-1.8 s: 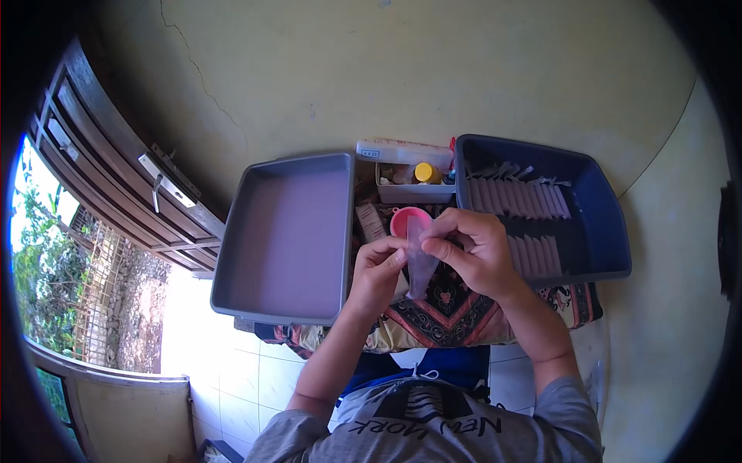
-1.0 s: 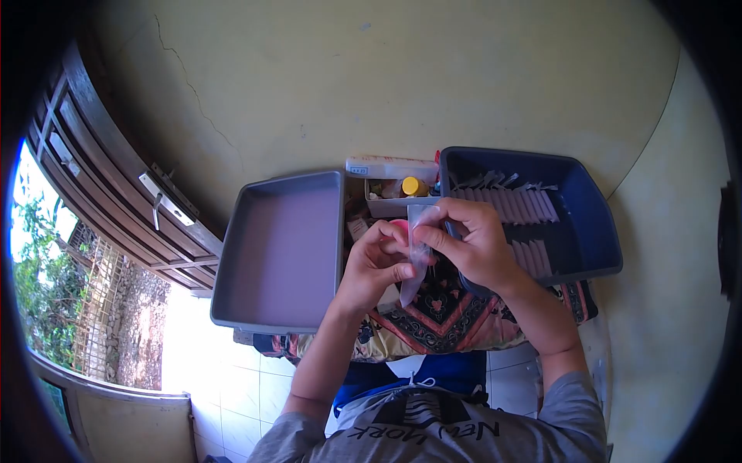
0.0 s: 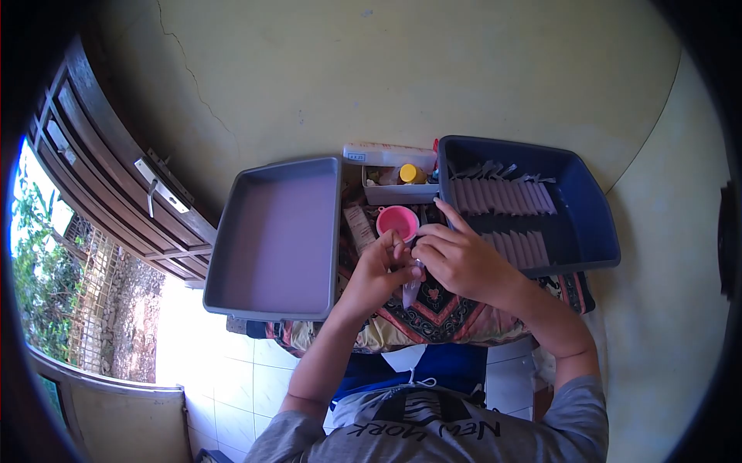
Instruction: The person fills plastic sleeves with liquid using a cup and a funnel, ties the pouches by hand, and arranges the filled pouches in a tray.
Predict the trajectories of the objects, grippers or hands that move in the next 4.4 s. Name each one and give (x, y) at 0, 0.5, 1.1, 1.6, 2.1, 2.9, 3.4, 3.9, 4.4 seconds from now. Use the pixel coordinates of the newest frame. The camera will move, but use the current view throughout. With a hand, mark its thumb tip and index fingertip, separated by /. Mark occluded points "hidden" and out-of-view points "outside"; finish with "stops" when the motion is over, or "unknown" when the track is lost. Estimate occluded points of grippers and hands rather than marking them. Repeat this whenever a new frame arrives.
purple filled plastic pouch: (410, 287) (409, 289) (399, 290) (407, 285) (394, 283) (393, 283) (395, 289) (394, 292) (397, 298)
left hand: (417, 270)/(401, 252) (415, 287)/(403, 275) (415, 288)/(398, 283) (418, 280)/(411, 267) (404, 277)/(397, 264) (409, 279)/(391, 269) (407, 283)/(402, 279) (410, 286)/(403, 277) (408, 288)/(402, 284)
right hand: (425, 261)/(419, 248) (428, 290)/(436, 279) (432, 261)/(429, 277) (420, 269)/(428, 264) (413, 264)/(417, 268) (415, 283)/(419, 279) (417, 286)/(422, 279) (418, 281)/(420, 273) (420, 280)/(415, 271)

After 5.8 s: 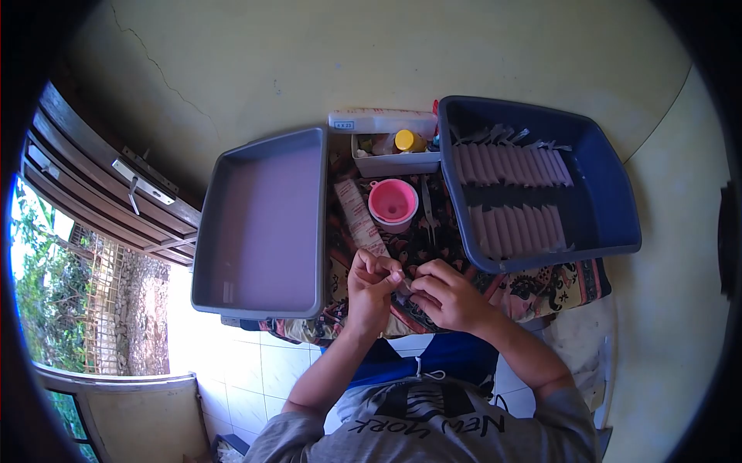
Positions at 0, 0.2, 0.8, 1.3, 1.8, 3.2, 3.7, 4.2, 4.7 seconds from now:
left hand: (399, 274)/(373, 267) (408, 275)/(387, 266) (403, 280)/(400, 256) (395, 274)/(379, 264) (395, 286)/(380, 262) (401, 284)/(402, 280) (399, 275)/(399, 273) (403, 285)/(404, 280) (390, 261)/(391, 258)
right hand: (418, 295)/(417, 288) (417, 293)/(422, 290) (419, 303)/(417, 304) (421, 306)/(421, 306) (400, 282)/(408, 268) (411, 295)/(423, 293) (417, 301)/(420, 299) (413, 288)/(416, 281) (409, 287)/(409, 277)

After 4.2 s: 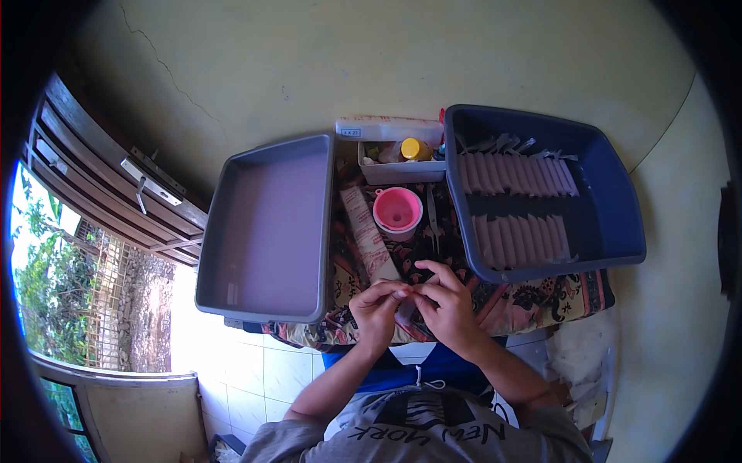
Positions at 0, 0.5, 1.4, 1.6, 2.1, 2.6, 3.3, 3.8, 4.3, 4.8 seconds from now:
purple filled plastic pouch: (405, 309) (406, 296) (406, 298) (430, 275) (526, 230) (590, 223) (590, 173) (582, 179) (592, 186) (582, 190)
left hand: (405, 293)/(405, 289) (392, 269)/(393, 267) (350, 225)/(353, 219) (336, 224)/(340, 218) (473, 247)/(474, 239) (560, 251)/(559, 240) (572, 199)/(576, 181) (564, 207)/(572, 190) stops
right hand: (415, 296)/(418, 289) (410, 295)/(411, 285) (402, 314)/(398, 282) (437, 306)/(443, 268) (540, 232)/(530, 207) (581, 234)/(579, 216) (590, 188)/(593, 181) (589, 182)/(589, 178) (593, 167)/(603, 161) (587, 197)/(592, 175)

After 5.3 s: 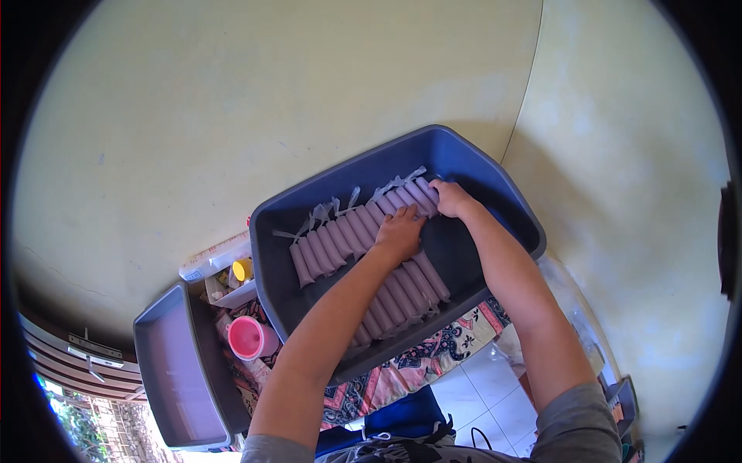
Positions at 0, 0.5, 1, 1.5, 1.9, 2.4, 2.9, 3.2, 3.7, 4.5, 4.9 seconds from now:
left hand: (417, 242)/(424, 220) (420, 243)/(428, 217) (417, 243)/(427, 219) (416, 241)/(426, 218) (401, 253)/(402, 234) (391, 256)/(397, 228) (406, 253)/(414, 225) (414, 242)/(416, 212) (416, 236)/(418, 211) (334, 295)/(334, 266) (262, 386)/(259, 370)
right hand: (442, 203)/(432, 183) (439, 205)/(427, 187) (437, 209)/(427, 187) (439, 202)/(439, 180) (436, 198)/(431, 193) (418, 211)/(411, 201) (418, 212)/(413, 204) (431, 193)/(426, 186) (428, 192)/(427, 194) (392, 277)/(391, 255) (340, 371)/(330, 360)

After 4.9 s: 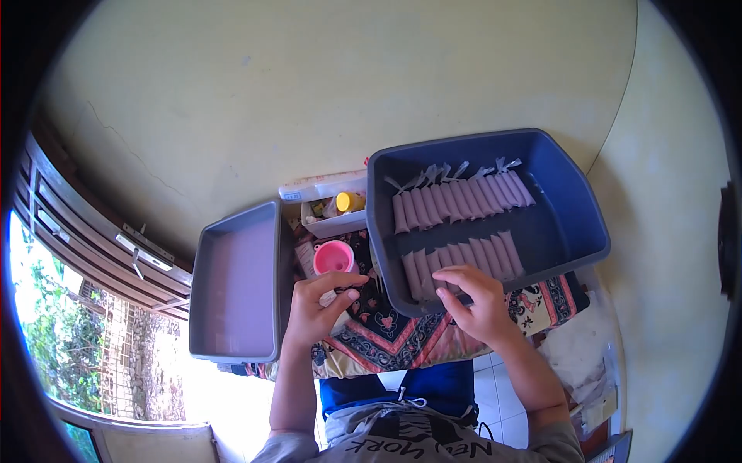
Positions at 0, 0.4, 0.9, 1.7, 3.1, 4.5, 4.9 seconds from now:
left hand: (357, 293)/(360, 277) (319, 321)/(310, 296) (331, 328)/(325, 309) (321, 323)/(321, 314) (330, 325)/(329, 312) (315, 320)/(300, 305) (315, 320)/(299, 304)
right hand: (442, 291)/(440, 276) (353, 334)/(347, 325) (350, 325)/(349, 319) (339, 319)/(334, 314) (333, 300)/(334, 297) (329, 281)/(331, 274) (323, 276)/(325, 271)

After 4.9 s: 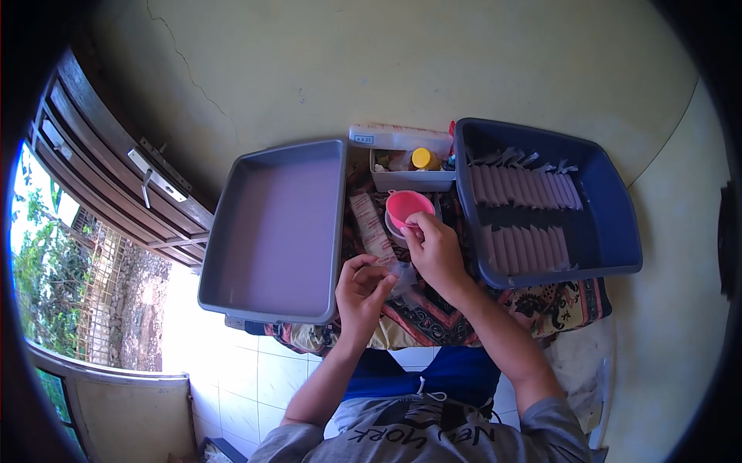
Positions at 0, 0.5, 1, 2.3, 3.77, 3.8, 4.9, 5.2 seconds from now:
empty clear plastic sleeve: (403, 281) (404, 272) (414, 277) (408, 296) hidden hidden (283, 329) (286, 332)
pink plastic funnel: (409, 211) (436, 203) (446, 213) (425, 226) (371, 299) (364, 301) (259, 263) (256, 260)
white plastic cup: (405, 228) (405, 228) (405, 228) (405, 228) (394, 220) (390, 221) (294, 229) (297, 221)
left hand: (392, 278)/(374, 258) (400, 265)/(380, 244) (409, 257)/(391, 234) (421, 263)/(405, 230) (372, 317)/(350, 306) (365, 318)/(342, 309) (265, 286)/(240, 272) (266, 284)/(241, 270)
right hand: (407, 230)/(412, 224) (450, 226)/(455, 220) (457, 236)/(464, 230) (436, 248)/(441, 237) (413, 230)/(415, 248) (410, 230)/(413, 249) (317, 224)/(309, 216) (312, 230)/(308, 226)

